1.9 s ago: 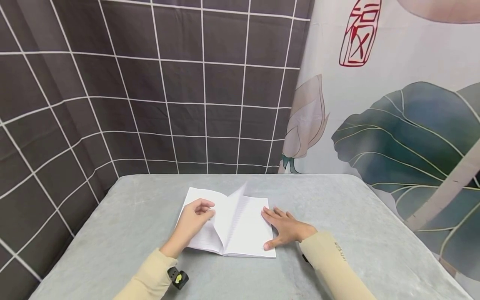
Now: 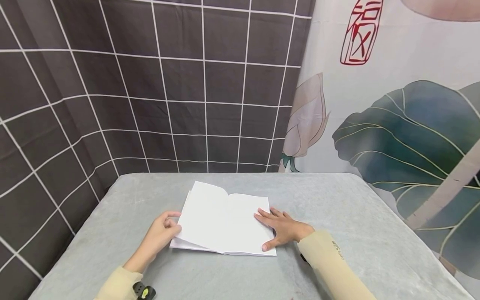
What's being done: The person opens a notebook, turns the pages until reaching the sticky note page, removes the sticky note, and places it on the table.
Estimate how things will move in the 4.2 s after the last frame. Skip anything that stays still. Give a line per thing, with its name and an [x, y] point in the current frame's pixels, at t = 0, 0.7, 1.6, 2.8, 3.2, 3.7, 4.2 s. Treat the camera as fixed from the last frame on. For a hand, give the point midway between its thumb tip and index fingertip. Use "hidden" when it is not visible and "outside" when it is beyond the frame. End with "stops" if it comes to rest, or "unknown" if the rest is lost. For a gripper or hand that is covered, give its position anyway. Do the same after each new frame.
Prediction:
left hand: [180, 223] [178, 226] [178, 231] [180, 225] [200, 221] [231, 230] [250, 243]

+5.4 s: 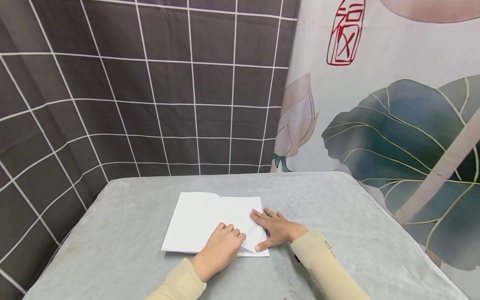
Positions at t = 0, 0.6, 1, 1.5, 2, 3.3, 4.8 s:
left hand: [243, 243] [235, 230] [223, 214] [207, 205] [194, 207] [172, 224] [207, 225]

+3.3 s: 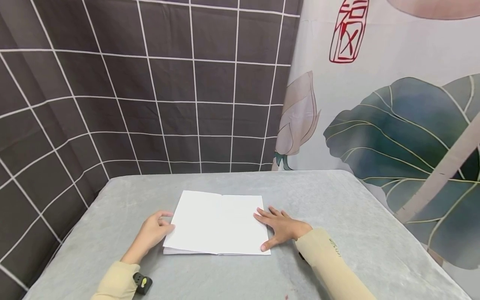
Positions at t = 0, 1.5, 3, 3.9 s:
left hand: [173, 222] [209, 223] [248, 242] [242, 233]

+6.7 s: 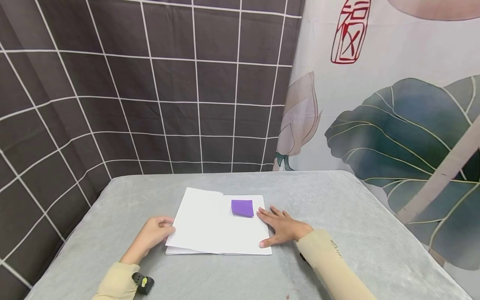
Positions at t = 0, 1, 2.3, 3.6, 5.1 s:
purple sticky note: [242, 208] [242, 208] [239, 202] [260, 196] [282, 193]

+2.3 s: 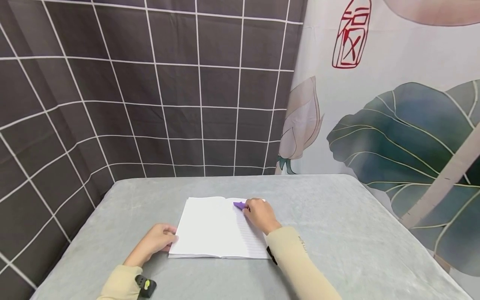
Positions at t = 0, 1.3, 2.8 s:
purple sticky note: [241, 205] [262, 200] [284, 196]
right hand: [248, 211] [273, 203] [294, 203]

